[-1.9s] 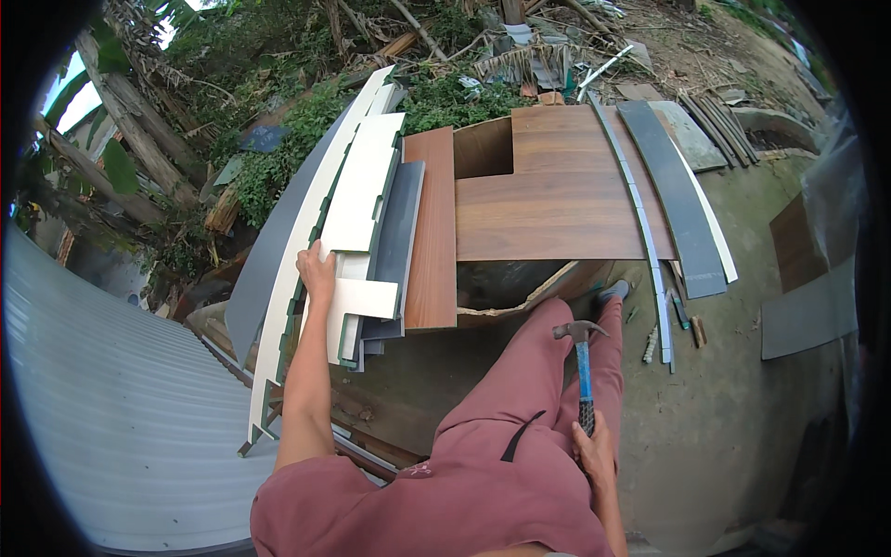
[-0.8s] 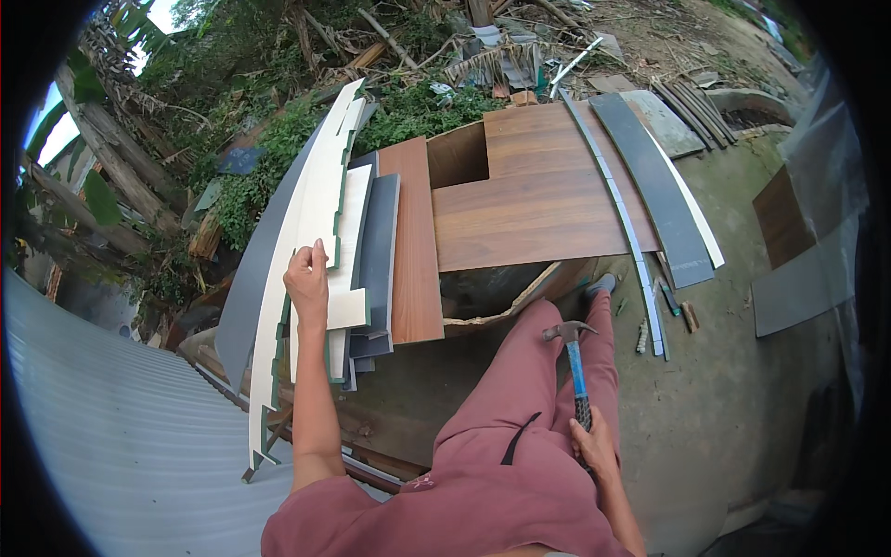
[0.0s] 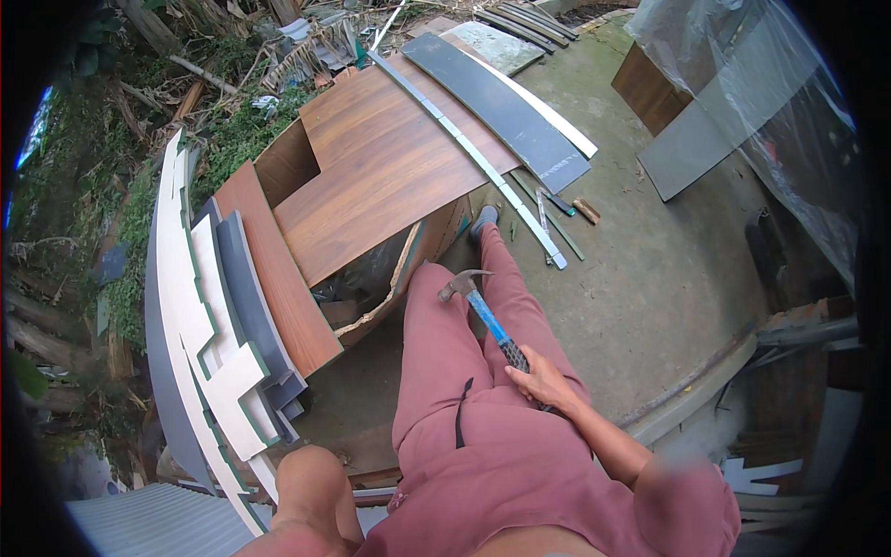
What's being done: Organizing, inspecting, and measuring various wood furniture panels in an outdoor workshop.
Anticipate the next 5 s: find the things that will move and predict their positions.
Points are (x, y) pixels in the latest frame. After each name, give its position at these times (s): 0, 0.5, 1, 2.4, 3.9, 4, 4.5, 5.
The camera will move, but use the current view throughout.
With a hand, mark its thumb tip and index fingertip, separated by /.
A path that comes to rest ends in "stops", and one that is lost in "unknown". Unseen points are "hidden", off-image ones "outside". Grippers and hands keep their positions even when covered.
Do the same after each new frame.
blue-handled claw hammer: (490, 322) (562, 300) (610, 307) (492, 223) (371, 120) (366, 129) (348, 126) (443, 106)
dark grey plank: (503, 109) (503, 109) (494, 103) (380, 200) (395, 210) stops
right hand: (508, 371)/(512, 362) (549, 360)/(554, 354) (585, 359)/(591, 363) (508, 312)/(517, 277) (405, 157)/(409, 136) (399, 161)/(404, 141) (381, 157)/(385, 138) (474, 184)/(484, 156)

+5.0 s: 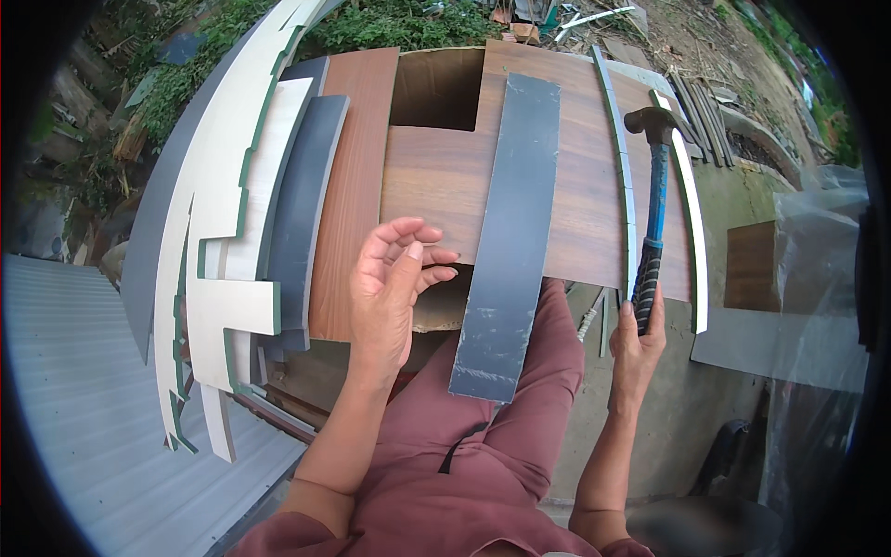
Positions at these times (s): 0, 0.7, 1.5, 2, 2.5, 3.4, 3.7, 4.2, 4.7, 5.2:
blue-handled claw hammer: (657, 206) (654, 318) (636, 341) (632, 344) (628, 346) (622, 348) (620, 348) (616, 349) (612, 350) (609, 351)
left hand: (414, 243)/(418, 224) (402, 345)/(422, 329) (429, 366)/(448, 344) (443, 369)/(463, 350) (449, 372)/(462, 365) (454, 373)/(467, 357) (454, 369)/(469, 354) (452, 369)/(463, 357) (453, 363)/(463, 357) (457, 359)/(467, 357)
right hand: (623, 307)/(646, 282) (607, 405)/(635, 377) (592, 422)/(619, 396) (589, 423)/(616, 399) unknown

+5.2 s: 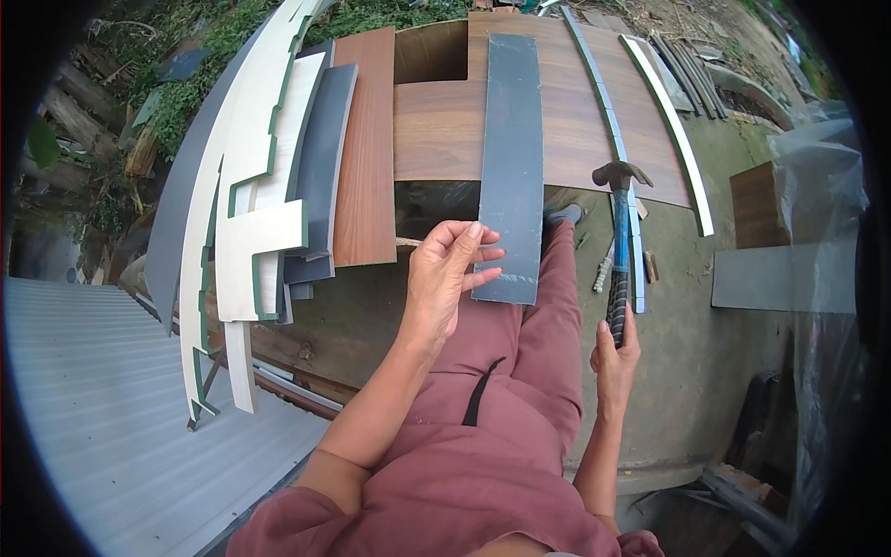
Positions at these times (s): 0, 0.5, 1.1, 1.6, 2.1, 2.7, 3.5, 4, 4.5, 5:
blue-handled claw hammer: (621, 245) (614, 249) (593, 243) (573, 199) (561, 199) (541, 181) (558, 219) (588, 254) (557, 343) (558, 356)
left hand: (472, 224)/(482, 229) (467, 212)/(500, 223) (505, 164)/(520, 150) (519, 149)/(517, 137) (502, 137)/(502, 122) (468, 141)/(463, 131) (467, 161)/(473, 160) (524, 237)/(507, 188) (505, 277)/(474, 227) (500, 278)/(498, 274)
right hand: (602, 323)/(623, 302) (598, 326)/(617, 305) (583, 319)/(601, 296) (575, 278)/(591, 252) (568, 273)/(582, 247) (555, 263)/(571, 228) (566, 304)/(581, 272) (582, 339)/(599, 315) (557, 420)/(576, 390) (563, 430)/(579, 401)

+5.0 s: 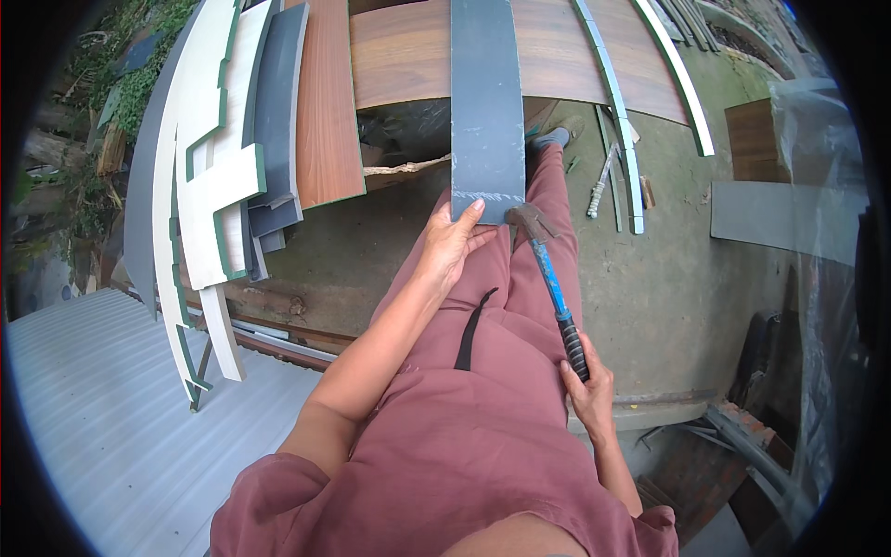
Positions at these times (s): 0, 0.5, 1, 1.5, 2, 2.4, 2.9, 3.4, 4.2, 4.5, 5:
blue-handled claw hammer: (553, 284) (541, 262) (578, 203) (565, 177) (505, 123) (496, 117) (489, 114) (492, 116) (566, 154) (589, 201) (567, 213)
dark grey plank: (487, 84) (481, 58) (474, 28) outside stops
left hand: (481, 200)/(480, 197) (471, 173)/(477, 176) (455, 129)/(468, 135) (432, 81)/(452, 103) (461, 98)/(409, 57) (443, 76)/(395, 45) (421, 75)/(381, 52) (395, 98)/(408, 73) (406, 95)/(453, 102) (423, 95)/(475, 100) (442, 92)/(476, 105)
right hand: (564, 366)/(579, 333) (559, 351)/(577, 312) (576, 303)/(597, 265) (569, 278)/(590, 240) (528, 212)/(543, 177) (520, 202)/(533, 170) (516, 195)/(529, 159) (511, 196)/(528, 165) (560, 250)/(574, 217) (577, 288)/(591, 259) (561, 298)/(571, 270)

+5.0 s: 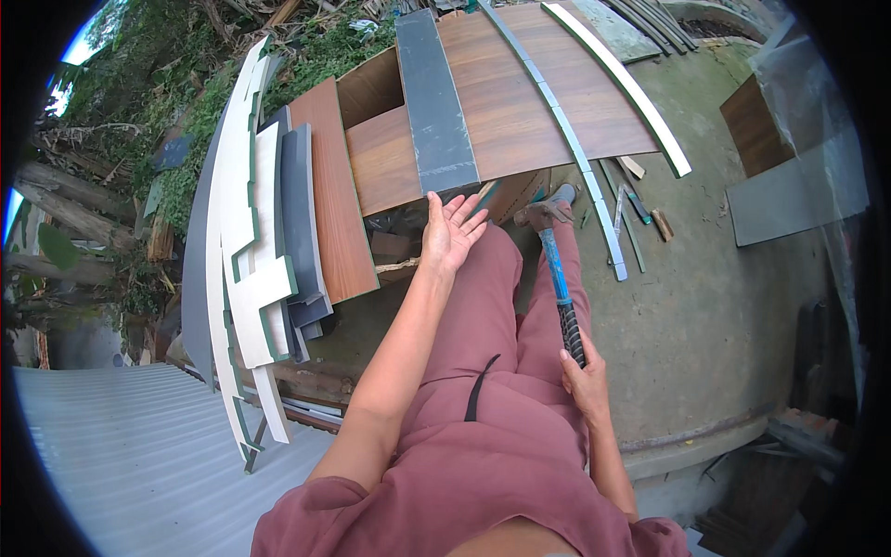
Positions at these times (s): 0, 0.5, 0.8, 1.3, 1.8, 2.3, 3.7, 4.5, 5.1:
blue-handled claw hammer: (557, 274) (558, 282) (558, 280) (555, 284) (540, 279) (535, 279) (691, 298) (541, 121) (465, 64)
dark grey plank: (433, 95) (433, 93) (401, 94) (351, 135) (331, 168) (344, 163) stops
narrow white wood strip: (626, 84) (626, 84) (626, 84) (626, 84) (626, 84) (626, 84) (527, 71) (462, 145) (467, 142)
left hand: (427, 191)/(463, 193) (430, 163)/(478, 181) (392, 155)/(415, 169) (353, 217)/(357, 204) (342, 249)/(346, 234) (365, 263)/(406, 262) (539, 115)/(525, 123) (488, 246)/(450, 213) (495, 254)/(472, 220)
right hand: (561, 354)/(571, 326) (563, 357)/(572, 330) (563, 357)/(572, 330) (562, 355)/(569, 329) (550, 351)/(555, 325) (545, 352)/(555, 324) (654, 364)/(660, 354) (569, 198)/(579, 156) (492, 110)/(494, 79)

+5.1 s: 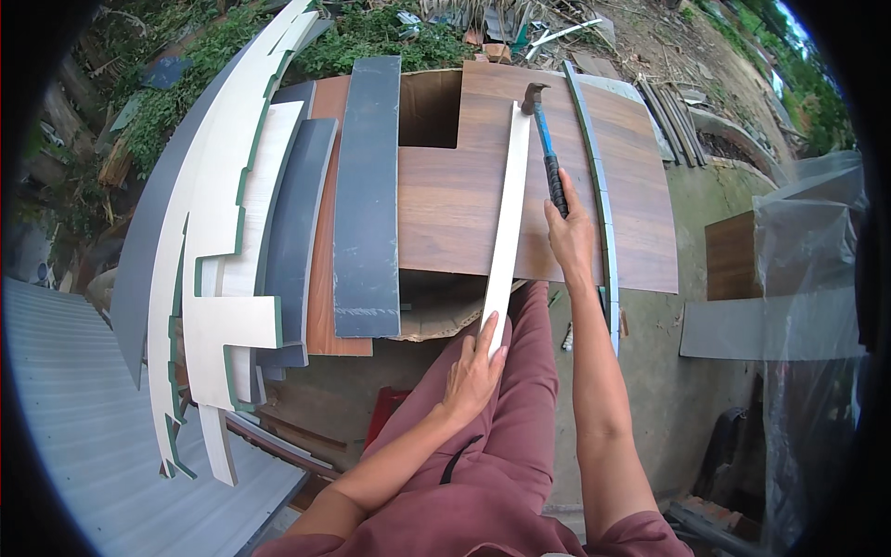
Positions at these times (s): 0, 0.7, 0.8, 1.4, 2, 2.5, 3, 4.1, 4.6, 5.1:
blue-handled claw hammer: (546, 143) (570, 199) (553, 205) (555, 251) (551, 246) (553, 294) (558, 259) (556, 294) (539, 308) (540, 381)
narrow white wood strip: (508, 223) (507, 227) (505, 226) (511, 213) (512, 216) (513, 230) (504, 190) (496, 150) (496, 150) (496, 117)
left hand: (502, 353)/(491, 313) (505, 352)/(493, 311) (505, 350)/(492, 310) (515, 323)/(501, 284) (517, 328)/(496, 289) (503, 356)/(511, 317) (506, 302)/(503, 266) (477, 254)/(461, 220) (460, 203)/(433, 176) (495, 183)/(469, 150)
right hand: (551, 206)/(566, 173) (556, 286)/(581, 249) (549, 287)/(572, 249) (553, 332)/(577, 294) (545, 337)/(568, 297) (543, 375)/(567, 339) (544, 354)/(572, 317) (543, 385)/(568, 347) (530, 394)/(552, 362) (530, 448)/(543, 427)

